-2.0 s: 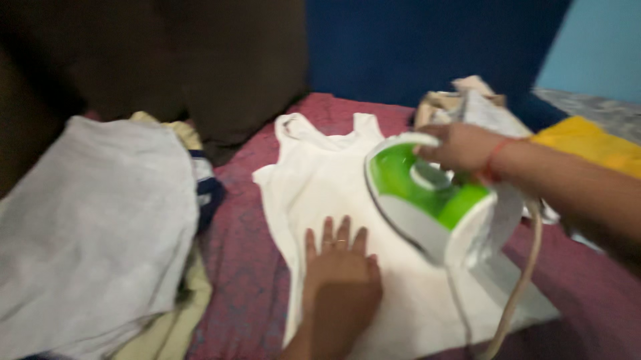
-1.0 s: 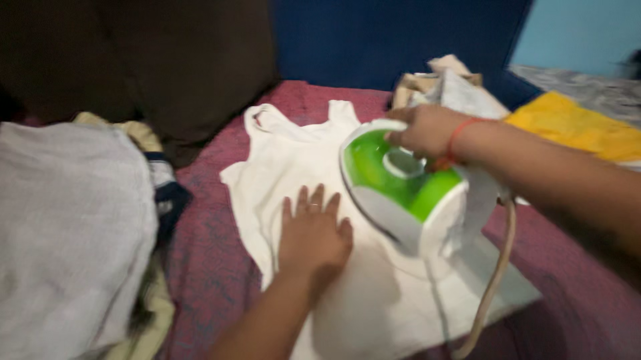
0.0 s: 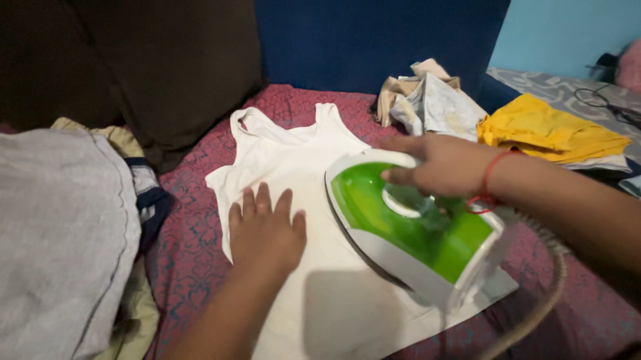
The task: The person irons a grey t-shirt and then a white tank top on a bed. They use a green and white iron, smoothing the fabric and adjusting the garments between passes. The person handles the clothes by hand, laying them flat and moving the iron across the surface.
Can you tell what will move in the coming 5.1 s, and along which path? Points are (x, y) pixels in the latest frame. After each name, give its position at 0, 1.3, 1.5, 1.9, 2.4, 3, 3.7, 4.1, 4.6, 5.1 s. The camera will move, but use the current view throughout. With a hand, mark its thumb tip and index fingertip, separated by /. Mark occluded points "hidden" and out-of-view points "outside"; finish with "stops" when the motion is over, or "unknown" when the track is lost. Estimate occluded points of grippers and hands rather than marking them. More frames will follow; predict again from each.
green and white iron: (413, 222) (391, 207) (350, 167) (356, 188) (343, 178) (351, 234) (308, 199) (332, 277) (312, 249) (334, 296)
white tank top: (322, 228) (323, 227) (331, 222) (330, 224) (338, 224) (302, 215) (284, 271) (284, 271) (297, 264) (301, 266)
left hand: (302, 214)/(285, 188) (256, 156)/(234, 157) (258, 157)/(256, 162) (251, 153)/(244, 158) (251, 156)/(232, 160) (192, 168)/(182, 171) (217, 233)/(205, 209) (212, 256)/(203, 236) (216, 278)/(217, 259) (219, 313)/(220, 302)
right hand: (388, 179)/(380, 147) (362, 164)/(352, 134) (325, 128)/(317, 106) (343, 159)/(320, 120) (329, 142)/(305, 111) (328, 196)/(308, 148) (283, 168)/(265, 150) (293, 229)/(283, 179) (270, 214)/(257, 159) (278, 244)/(281, 187)

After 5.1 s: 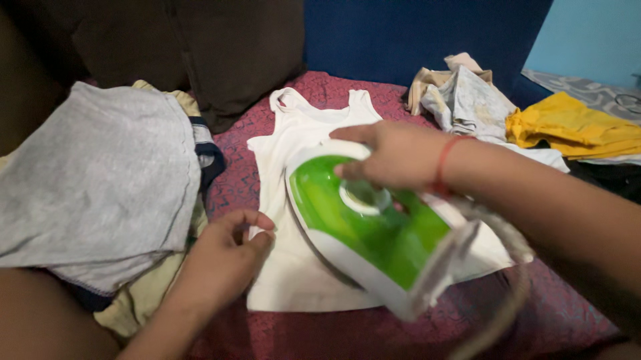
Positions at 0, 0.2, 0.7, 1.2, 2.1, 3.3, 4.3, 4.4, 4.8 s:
green and white iron: (371, 226) (354, 201) (350, 240) (365, 227) (337, 227) (331, 161) (370, 151) (371, 154) (425, 210)
white tank top: (346, 200) (349, 201) (330, 193) (339, 188) (338, 189) (343, 195) stops
left hand: (272, 236)/(271, 230) (265, 260)/(258, 241) (247, 180)/(246, 175) (258, 135)/(245, 138) (247, 152)/(241, 159) (259, 157)/(249, 153) (304, 177)/(297, 158) (303, 176)/(297, 159) (309, 186)/(313, 165)
right hand: (332, 175)/(334, 137) (320, 152)/(322, 127) (314, 180)/(317, 145) (337, 171)/(330, 135) (311, 175)/(307, 140) (317, 114)/(324, 113) (348, 111)/(347, 92) (352, 114)/(349, 98) (404, 160)/(406, 130)

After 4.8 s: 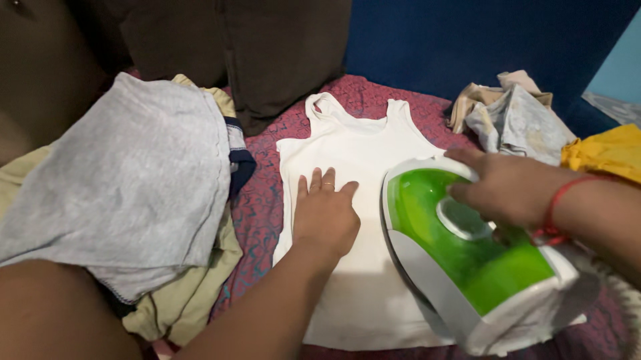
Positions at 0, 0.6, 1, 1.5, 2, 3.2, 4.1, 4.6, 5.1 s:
green and white iron: (473, 250) (436, 181) (497, 265) (471, 191) (521, 261) (585, 290) outside (625, 289) (598, 281)
white tank top: (373, 218) (373, 218) (373, 218) (373, 218) (373, 218) (373, 218) (450, 213) (478, 213) (450, 211)
left hand: (345, 206)/(351, 182) (349, 204)/(345, 177) (391, 207)/(384, 188) (400, 209)/(398, 183) (395, 210)/(395, 185) (410, 214)/(403, 186) (503, 171)/(482, 156) (515, 127)/(524, 122) (489, 175)/(473, 165)
right hand: (456, 192)/(459, 156) (413, 134)/(420, 136) (474, 200)/(466, 166) (457, 140)/(447, 120) (518, 212)/(499, 167) (566, 232)/(553, 185) (631, 248)/(602, 192) (631, 238)/(595, 180) (603, 228)/(576, 179)

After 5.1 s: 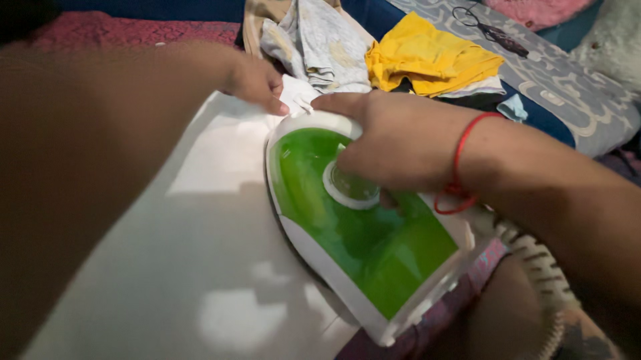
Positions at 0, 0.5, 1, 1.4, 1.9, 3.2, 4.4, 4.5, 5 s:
green and white iron: (365, 220) (325, 157) (341, 215) (310, 134) (337, 212) (244, 120) (199, 167) (197, 208) (178, 177)
white tank top: (200, 205) (146, 224) (146, 224) (146, 224) (146, 224) (146, 224) (146, 224) (146, 224) (178, 209)
left hand: (283, 114)/(268, 107) (234, 82)/(239, 82) (207, 141)/(190, 113) (224, 168)/(185, 138) (183, 184)/(151, 152) (132, 213)/(83, 176) (81, 242)/(16, 211) (24, 220)/outside outside
right hand: (350, 164)/(323, 107) (297, 102)/(275, 59) (320, 173)/(298, 114) (279, 89)/(260, 47) (296, 170)/(280, 113) (176, 61)/(202, 60) (87, 99)/(149, 107) (77, 143)/(135, 118) (43, 106)/(75, 102)

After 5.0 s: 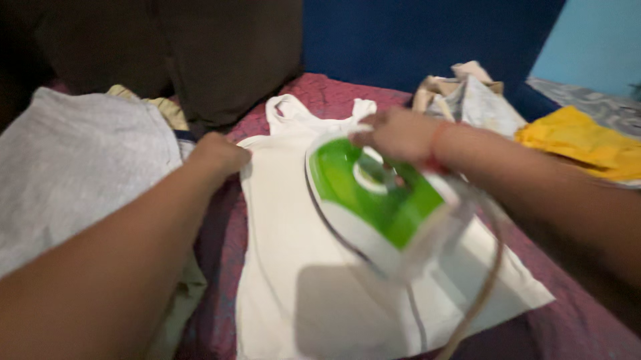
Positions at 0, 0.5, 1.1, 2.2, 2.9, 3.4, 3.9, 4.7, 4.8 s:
green and white iron: (383, 200) (360, 202) (342, 185) (338, 169) (334, 218) (312, 258) (314, 272) (313, 329) (310, 326)
white tank top: (346, 225) (341, 228) (340, 222) (340, 220) (338, 221) (321, 231) (330, 233) (317, 241) (317, 239)
left hand: (247, 155)/(233, 159) (237, 180)/(227, 158) (237, 157)/(241, 145) (260, 128)/(258, 124) (220, 148)/(225, 165) (217, 205)/(210, 207) (225, 295)/(205, 300) (202, 296)/(199, 294) (203, 294)/(200, 293)
right hand: (339, 139)/(337, 139) (320, 145)/(329, 141) (305, 129)/(319, 129) (323, 121)/(318, 116) (287, 157)/(301, 139) (262, 195)/(276, 185) (260, 195)/(285, 203) (255, 244)/(285, 217) (257, 246)/(287, 215)

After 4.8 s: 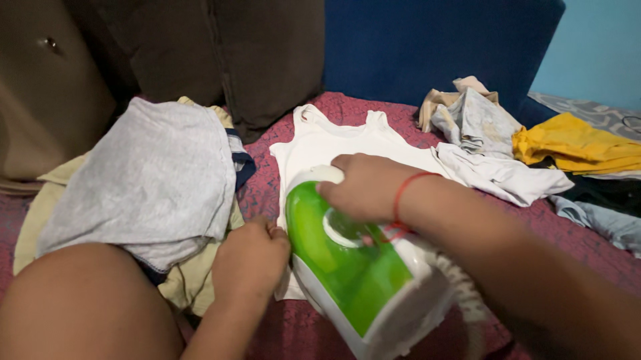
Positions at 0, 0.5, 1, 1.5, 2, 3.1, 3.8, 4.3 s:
green and white iron: (357, 256) (361, 245) (379, 209) (444, 230) (453, 195) (533, 240) (521, 217) (477, 179)
left hand: (276, 229)/(270, 233) (278, 226)/(268, 231) (323, 221)/(323, 198) (370, 200)/(369, 182) (377, 198)/(369, 178) (416, 216)/(399, 188) (416, 192)/(400, 166) (397, 161)/(396, 145)
right hand: (322, 189)/(340, 176) (323, 180)/(334, 157) (353, 152)/(360, 134) (426, 170)/(434, 152) (428, 144)/(440, 132) (506, 184)/(515, 169) (490, 177)/(492, 152) (464, 125)/(454, 134)

